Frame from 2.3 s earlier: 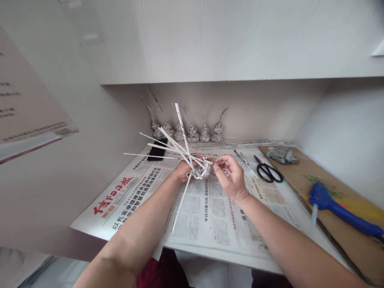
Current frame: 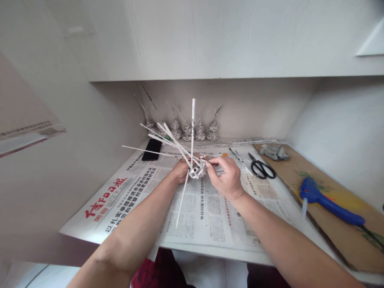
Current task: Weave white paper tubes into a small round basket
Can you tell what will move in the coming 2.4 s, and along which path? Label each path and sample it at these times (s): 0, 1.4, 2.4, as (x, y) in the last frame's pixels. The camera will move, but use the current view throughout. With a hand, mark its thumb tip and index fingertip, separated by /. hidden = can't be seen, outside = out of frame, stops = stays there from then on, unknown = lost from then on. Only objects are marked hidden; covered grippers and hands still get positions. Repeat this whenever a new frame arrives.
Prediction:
woven paper basket with spokes: (197, 168) (187, 158) (187, 158)
left hand: (202, 160)/(202, 159) (185, 151)/(186, 147) (186, 151)/(186, 149)
right hand: (210, 165)/(209, 166) (237, 146)/(234, 146) (231, 137)/(229, 139)

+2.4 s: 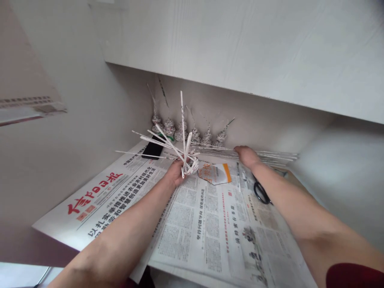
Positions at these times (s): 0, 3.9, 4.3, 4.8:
woven paper basket with spokes: (190, 166) (196, 182) (196, 189) (197, 195)
blue hot glue gun: hidden (318, 231) (281, 233) (248, 228)
white paper tube: (246, 152) (264, 195) stops
white paper tube: (246, 154) (264, 199) stops
white paper tube: (246, 150) (264, 193) stops
left hand: (191, 158)/(191, 155) (204, 177)/(205, 175) (206, 184)/(208, 183) (206, 190)/(209, 187)
right hand: (237, 152)/(234, 152) (320, 243)/(321, 229) (269, 249)/(256, 232) (242, 240)/(235, 233)

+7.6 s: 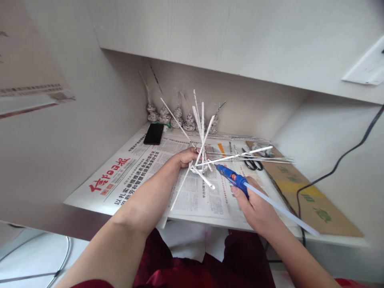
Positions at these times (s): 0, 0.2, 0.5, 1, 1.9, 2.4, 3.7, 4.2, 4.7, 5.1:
woven paper basket with spokes: (200, 166) (200, 162) (196, 156) (193, 147) (192, 148) (191, 148) (194, 150) (195, 153) stops
blue hot glue gun: (234, 178) (251, 176) (291, 183) (296, 184) (307, 186) stops
white paper tube: (252, 158) (252, 158) (252, 158) (252, 158) (254, 157) (267, 158) (267, 159) (269, 161) stops
white paper tube: (252, 161) (252, 161) (252, 161) (252, 161) (254, 160) (268, 186) stops
left hand: (205, 156)/(208, 151) (204, 153)/(205, 150) (201, 147)/(201, 147) (195, 139)/(194, 139) (192, 138)/(190, 138) (194, 141)/(192, 139) (198, 144)/(196, 142) (200, 145)/(198, 144) (201, 146)/(200, 146) (202, 147)/(200, 146)
right hand: (236, 187)/(238, 191) (251, 184)/(253, 183) (283, 188)/(292, 190) unknown

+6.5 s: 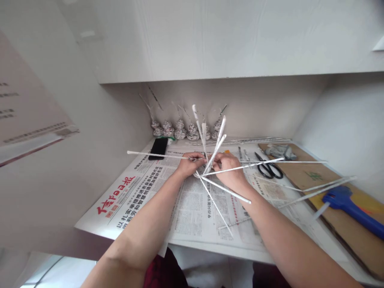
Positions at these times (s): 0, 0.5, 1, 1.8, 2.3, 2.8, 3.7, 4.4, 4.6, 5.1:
woven paper basket with spokes: (205, 169) (204, 169) (204, 168) (194, 163) (195, 167) (195, 168) (199, 172) stops
blue hot glue gun: (348, 205) (348, 205) (348, 205) (348, 205) (348, 205) (348, 205) (348, 205) (352, 210) (356, 211) (295, 212)
white paper tube: (284, 186) (286, 188) (284, 184) (252, 148) (253, 154) (250, 156) (258, 161) (258, 157) (256, 157) (255, 158)
left hand: (207, 160)/(206, 161) (208, 161)/(207, 162) (206, 160)/(205, 160) (197, 153)/(195, 155) (198, 155)/(197, 158) (200, 158)/(199, 158) (204, 164)/(202, 163) (202, 159)/(203, 159) stops

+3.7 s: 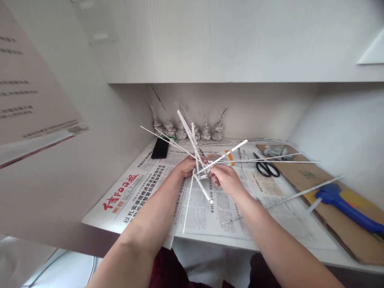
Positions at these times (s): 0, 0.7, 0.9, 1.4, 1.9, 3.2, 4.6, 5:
blue hot glue gun: (340, 202) (340, 203) (343, 203) (291, 205) (239, 193) (230, 190) (359, 210) (328, 193)
right hand: (210, 166)/(212, 175) (342, 220)/(343, 214) (353, 219)/(351, 212) (291, 214)/(292, 204) (238, 202)/(236, 197) (234, 199)/(233, 195) (352, 214)/(361, 213) (337, 200)/(338, 194)

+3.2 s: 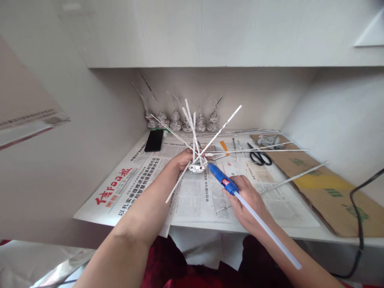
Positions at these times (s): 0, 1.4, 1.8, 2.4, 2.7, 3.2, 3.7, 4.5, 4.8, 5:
woven paper basket with spokes: (198, 165) (198, 164) (197, 164) (198, 162) (193, 154) (190, 153) (192, 153) (193, 154) (195, 155) (197, 155)
blue hot glue gun: (224, 179) (341, 192) (315, 178) (319, 179) stops
white paper tube: (250, 149) (250, 149) (248, 149) (247, 147) (247, 143) (249, 142) (251, 141) (253, 142) stops
white paper tube: (273, 187) (273, 187) (273, 187) (269, 189) (267, 154) (277, 151) (283, 151) (292, 152) (292, 154) (292, 156)
left hand: (205, 156)/(203, 156) (203, 155)/(202, 155) (203, 155)/(202, 156) (202, 153)/(200, 152) (196, 146)/(195, 145) (194, 145)/(192, 143) (196, 146)/(193, 145) (196, 147)/(193, 146) (198, 148)/(196, 146) (200, 148)/(197, 147)
right hand: (227, 187)/(227, 184) (335, 196)/(343, 195) (322, 184)/(324, 179) (235, 205)/(233, 205) (223, 151)/(220, 152) (221, 150)/(216, 150) (223, 150)/(216, 150) (222, 151)/(216, 152) (222, 151)/(219, 153) (222, 151)/(219, 154)

